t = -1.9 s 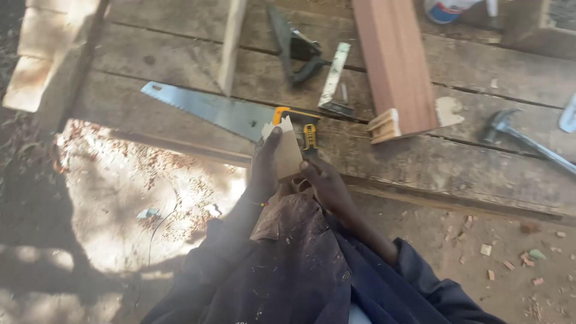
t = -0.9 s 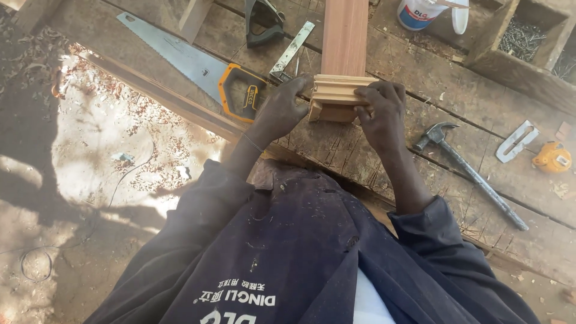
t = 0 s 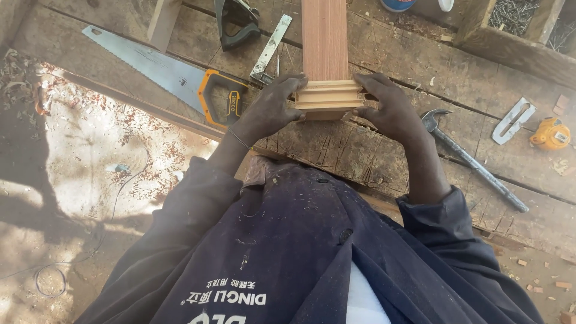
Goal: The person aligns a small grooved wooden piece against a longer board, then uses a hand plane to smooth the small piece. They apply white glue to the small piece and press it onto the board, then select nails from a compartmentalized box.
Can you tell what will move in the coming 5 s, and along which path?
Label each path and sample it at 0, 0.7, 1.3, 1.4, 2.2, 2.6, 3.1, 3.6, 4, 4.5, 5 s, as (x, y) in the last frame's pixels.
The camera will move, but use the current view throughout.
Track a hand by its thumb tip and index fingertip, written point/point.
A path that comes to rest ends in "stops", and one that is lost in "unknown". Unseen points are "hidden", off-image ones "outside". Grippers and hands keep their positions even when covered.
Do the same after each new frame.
small grooved wooden piece: (329, 95) (328, 95) (329, 95) (329, 94) (332, 96) (334, 101) (336, 109) (336, 107) (318, 95) (325, 100) (327, 94)
left hand: (308, 114)/(309, 79) (302, 109)/(308, 88) (302, 107)/(308, 84) (301, 108)/(308, 85) (331, 90)/(303, 88) (321, 97)/(298, 91) (320, 102)/(297, 93) (321, 103)/(300, 94) (323, 92)/(303, 87) (269, 91)/(275, 92) (257, 106)/(261, 99)
right hand: (356, 113)/(354, 75) (357, 113)/(355, 76) (358, 113)/(357, 75) (359, 113)/(358, 76) (353, 81)/(355, 79) (354, 95)/(360, 90) (361, 111)/(371, 107) (358, 103)/(364, 100) (326, 113)/(322, 82) (336, 114)/(330, 85) (328, 112)/(322, 84)

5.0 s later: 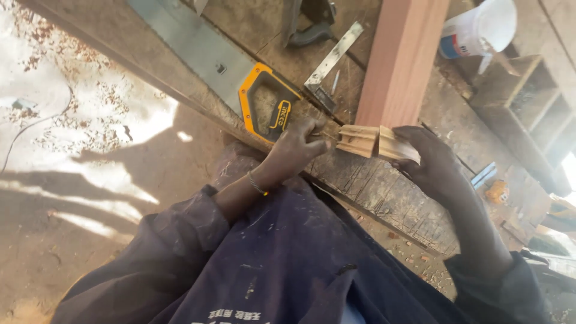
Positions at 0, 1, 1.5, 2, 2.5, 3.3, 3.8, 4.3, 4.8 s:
small grooved wooden piece: (397, 147) (164, 62) outside outside outside outside outside outside outside
dark metal hand plane: (308, 20) (308, 20) outside outside outside outside outside outside outside
left hand: (332, 145)/(327, 130) (188, 89)/(136, 48) outside outside outside outside outside outside outside
right hand: (393, 165)/(394, 134) (329, 42)/(325, 38) unknown

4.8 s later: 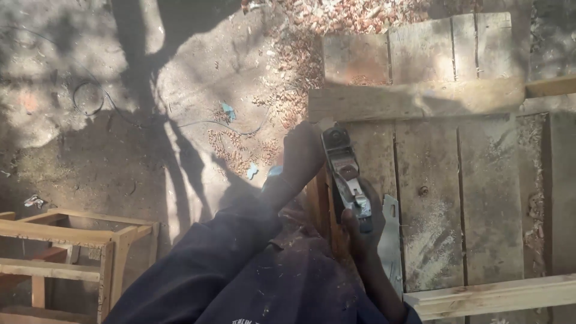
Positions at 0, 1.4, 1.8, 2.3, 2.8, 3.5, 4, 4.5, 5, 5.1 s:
dark metal hand plane: (347, 176) (361, 144) (349, 91) (343, 109) (347, 81) (350, 175) (351, 175) (348, 182) (349, 180) (351, 154)
left hand: (325, 144)/(317, 140) (326, 148)/(317, 132) (320, 140)/(314, 135) (323, 144)/(315, 135) (326, 145)/(314, 130) (313, 137)/(313, 140) (325, 141)/(301, 129) (323, 140)/(310, 132) (323, 133)/(315, 127) (322, 142)/(319, 139)
right hand: (346, 201)/(365, 171) (361, 180)/(378, 150) (349, 132)/(366, 105) (345, 144)/(362, 116) (348, 109)/(366, 87) (352, 202)/(366, 174) (351, 201)/(366, 173) (348, 207)/(366, 177) (353, 203)/(369, 173) (352, 177)/(365, 153)

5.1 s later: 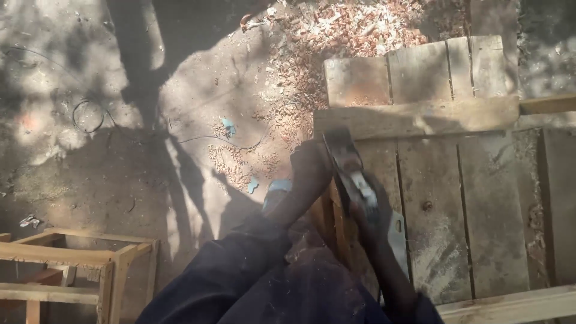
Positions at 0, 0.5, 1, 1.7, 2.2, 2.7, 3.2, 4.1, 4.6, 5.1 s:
small grooved wooden piece: (324, 148) (335, 150) (297, 192) outside (390, 323) (374, 314) (370, 307) (298, 228) (329, 147) (337, 151)
dark metal hand plane: (352, 175) (371, 151) (406, 172) (409, 172) (409, 172) (409, 172) (409, 172) (409, 172) (409, 172) (410, 164)
metal try square: hidden hidden hidden outside outside outside (486, 315) (434, 217) (458, 217) (448, 226)
left hand: (319, 158)/(317, 156) (332, 169)/(316, 147) (291, 175)/(307, 178) outside outside/(407, 306) outside/(381, 298) outside/(366, 301) (311, 258)/(293, 221) (325, 162)/(317, 141) (330, 158)/(322, 145)
right hand: (353, 196)/(364, 171) (371, 168)/(387, 144) (421, 199)/(434, 189) outside/(401, 309) outside outside outside (419, 233)/(415, 233) (447, 241)/(463, 234) (411, 187)/(440, 180)

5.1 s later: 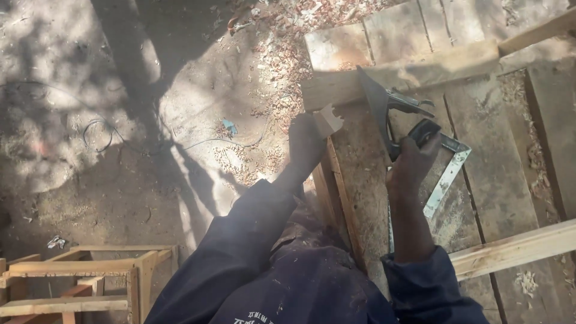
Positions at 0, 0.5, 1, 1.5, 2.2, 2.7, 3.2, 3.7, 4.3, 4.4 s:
small grooved wooden piece: (328, 121) (317, 125) (320, 122) (319, 119) (317, 121) (317, 121) (323, 118) (326, 122) (319, 128) (317, 128)
dark metal hand plane: (392, 112) (348, 146) (351, 144) (350, 143) (335, 87) (344, 121) (340, 73) (336, 63) (338, 88) (348, 132)
left hand: (322, 129)/(313, 118) (318, 126)/(311, 120) (316, 135)/(310, 132) (316, 129)/(309, 125) (314, 130)/(312, 129) (315, 133)/(310, 129) (314, 128)/(313, 127) (316, 129)/(312, 126) stops
right hand: (398, 135)/(425, 125) (350, 171)/(364, 146) (352, 168)/(370, 144) (349, 169)/(367, 144) (340, 113)/(357, 95) (345, 153)/(361, 128) (342, 100)/(355, 83) (337, 88)/(350, 70) (344, 103)/(357, 84) (350, 153)/(365, 130)

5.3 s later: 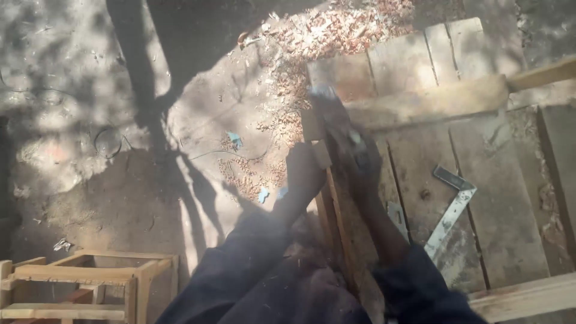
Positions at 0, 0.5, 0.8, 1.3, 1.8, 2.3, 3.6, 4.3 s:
small grooved wooden piece: (321, 154) (322, 151) (322, 151) (330, 146) (388, 311) outside outside outside
dark metal hand plane: (340, 131) (338, 109) (348, 155) (380, 156) (370, 155) stops
left hand: (317, 155)/(314, 155) (317, 155)/(313, 153) (319, 157)/(315, 155) (325, 158)/(318, 143) outside/(402, 299) outside outside outside
right hand: (345, 145)/(358, 124) (339, 130)/(352, 109) (350, 175)/(366, 152) (373, 176)/(402, 155) outside/(422, 320) outside outside outside

